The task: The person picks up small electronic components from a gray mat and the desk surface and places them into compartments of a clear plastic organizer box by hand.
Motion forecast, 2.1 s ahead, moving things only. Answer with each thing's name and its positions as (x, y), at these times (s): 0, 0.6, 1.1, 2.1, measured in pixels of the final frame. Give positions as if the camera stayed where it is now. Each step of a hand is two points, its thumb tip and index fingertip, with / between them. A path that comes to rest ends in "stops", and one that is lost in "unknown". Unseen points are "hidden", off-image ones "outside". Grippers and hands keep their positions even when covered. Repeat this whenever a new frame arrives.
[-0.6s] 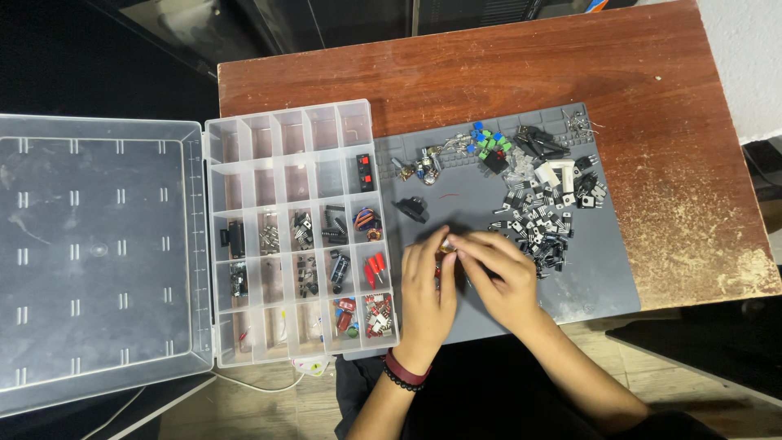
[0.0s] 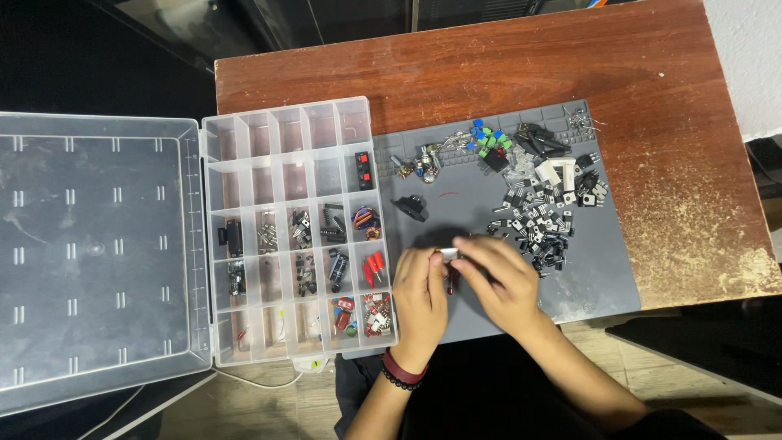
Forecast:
small white connector with yellow tip: (448, 253) (462, 248) (470, 241) (448, 243)
left hand: (436, 256)/(446, 256) (453, 250)/(458, 227) (468, 250)/(467, 228) (443, 244)/(441, 237)
right hand: (456, 259)/(454, 246) (474, 251)/(471, 239) (487, 236)/(470, 245) (447, 253)/(456, 237)

